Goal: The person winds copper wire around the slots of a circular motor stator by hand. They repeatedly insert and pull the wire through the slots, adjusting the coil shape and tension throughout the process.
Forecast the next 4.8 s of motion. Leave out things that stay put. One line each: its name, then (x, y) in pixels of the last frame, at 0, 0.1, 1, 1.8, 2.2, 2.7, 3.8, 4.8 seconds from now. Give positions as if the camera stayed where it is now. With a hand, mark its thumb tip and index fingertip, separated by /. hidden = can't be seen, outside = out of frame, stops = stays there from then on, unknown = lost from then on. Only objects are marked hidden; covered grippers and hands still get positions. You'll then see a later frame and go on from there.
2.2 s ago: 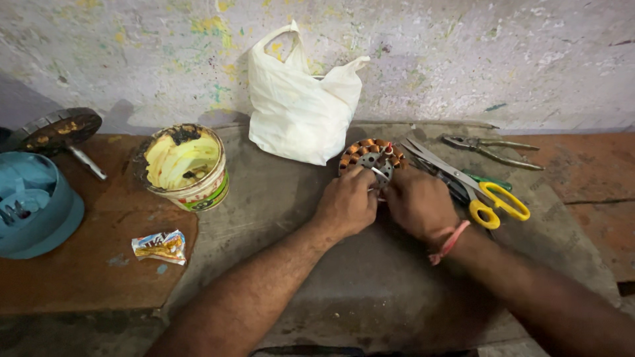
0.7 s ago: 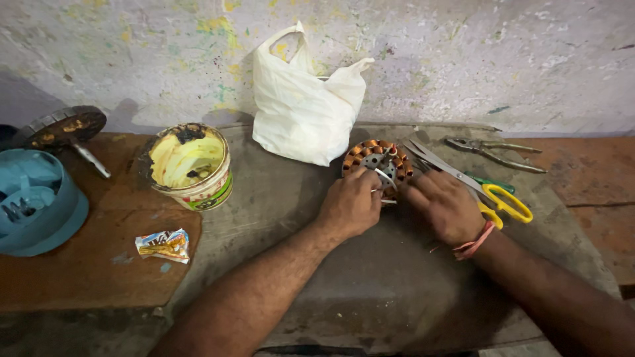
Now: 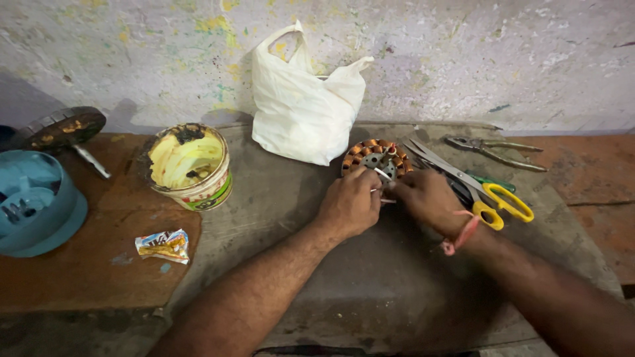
right hand: (394, 186)/(397, 191) (403, 186)/(408, 186) (396, 183)/(398, 190) (398, 198)/(392, 188) (389, 195)/(381, 180) (386, 195)/(380, 181) (414, 165)/(417, 159) (412, 172)/(419, 163)

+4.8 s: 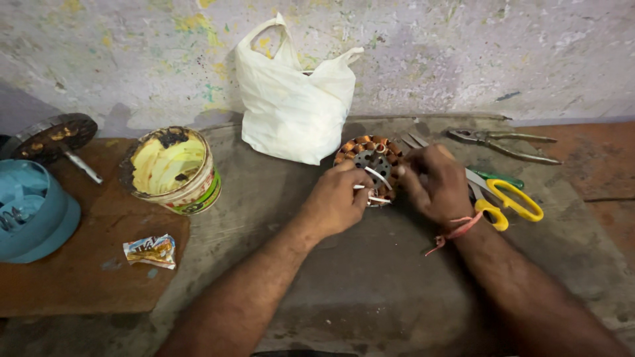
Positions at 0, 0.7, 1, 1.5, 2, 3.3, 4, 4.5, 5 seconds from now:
left hand: (367, 191)/(369, 184) (365, 190)/(363, 182) (362, 189)/(361, 183) (359, 194)/(361, 177) (358, 193)/(361, 180) (360, 177)/(350, 171) (365, 175)/(357, 165) (369, 188)/(367, 183) (356, 177)/(355, 170)
right hand: (402, 169)/(409, 160) (381, 199)/(380, 187) (382, 194)/(379, 187) (375, 197)/(368, 181) (374, 193)/(365, 178) (404, 162)/(405, 155) (402, 164)/(405, 156) (404, 162)/(411, 153) (389, 198)/(386, 188)

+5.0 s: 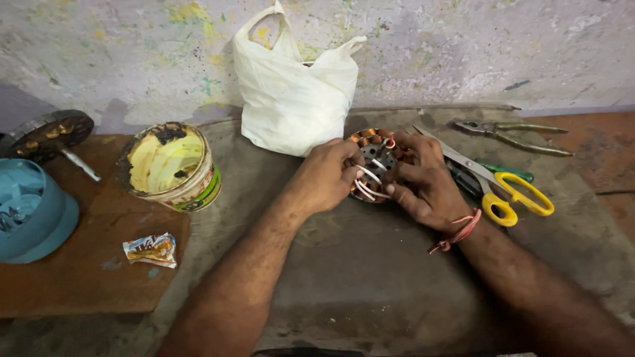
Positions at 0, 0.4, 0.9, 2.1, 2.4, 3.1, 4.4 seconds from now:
left hand: (359, 171)/(357, 164) (354, 170)/(355, 165) (364, 182)/(365, 170) (365, 180)/(370, 170) (367, 180)/(375, 170) (363, 167)/(372, 152) (352, 162)/(354, 152)
right hand: (392, 193)/(389, 182) (385, 190)/(383, 180) (382, 193)/(380, 179) (399, 194)/(390, 182) (395, 195)/(389, 182) (370, 189)/(372, 160) (398, 188)/(397, 174)

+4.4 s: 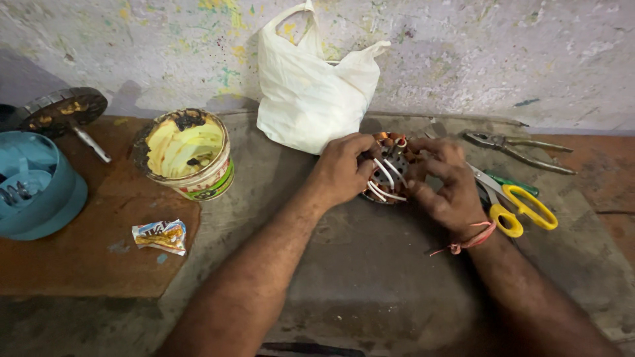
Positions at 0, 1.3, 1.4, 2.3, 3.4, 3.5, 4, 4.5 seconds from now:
left hand: (368, 162)/(371, 152) (386, 186)/(386, 180) (386, 183)/(385, 180) (384, 184)/(382, 181) (387, 184)/(383, 178) stops
right hand: (413, 190)/(413, 177) (406, 197)/(405, 184) (403, 201)/(403, 186) (398, 198)/(398, 185) (398, 197)/(396, 183) (398, 195)/(396, 181) (398, 194)/(396, 181) (400, 198)/(401, 185)

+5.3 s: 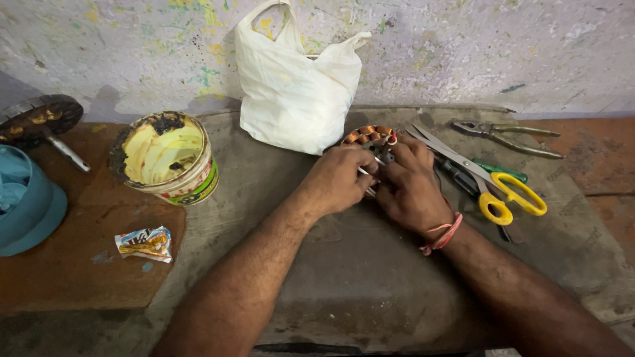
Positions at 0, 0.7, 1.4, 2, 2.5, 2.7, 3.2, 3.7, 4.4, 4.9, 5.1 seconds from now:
left hand: (372, 179)/(371, 170) (369, 175)/(376, 172) (368, 169)/(374, 164) (363, 168)/(376, 156) (361, 157)/(364, 148) (361, 159)/(366, 154) (368, 172)/(373, 165) (371, 181)/(379, 169) (374, 174)/(372, 167) (372, 177)/(373, 172) (368, 176)/(372, 171)
right hand: (384, 188)/(375, 171) (387, 186)/(387, 178) (382, 189)/(379, 174) (380, 179)/(374, 152) (384, 185)/(383, 176) (388, 190)/(384, 179) (395, 193)/(388, 180) (396, 197)/(392, 183) (390, 192)/(389, 181) stops

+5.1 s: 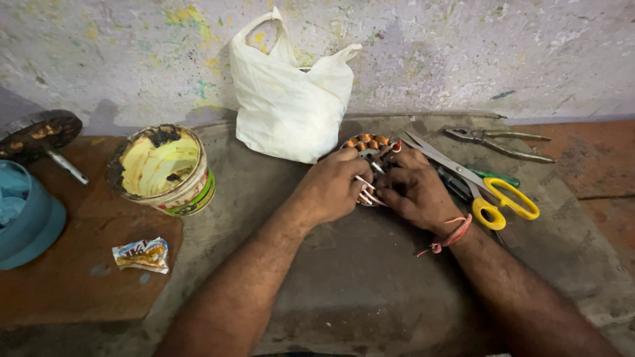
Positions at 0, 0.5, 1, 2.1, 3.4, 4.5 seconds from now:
left hand: (361, 183)/(365, 178) (362, 184)/(363, 179) (363, 184)/(362, 178) (343, 171)/(349, 159) (348, 166)/(348, 157) (357, 169)/(351, 164)
right hand: (382, 195)/(382, 187) (381, 195)/(380, 187) (382, 195)/(382, 187) (375, 191)/(383, 179) (394, 178)/(391, 174) (379, 193)/(382, 177)

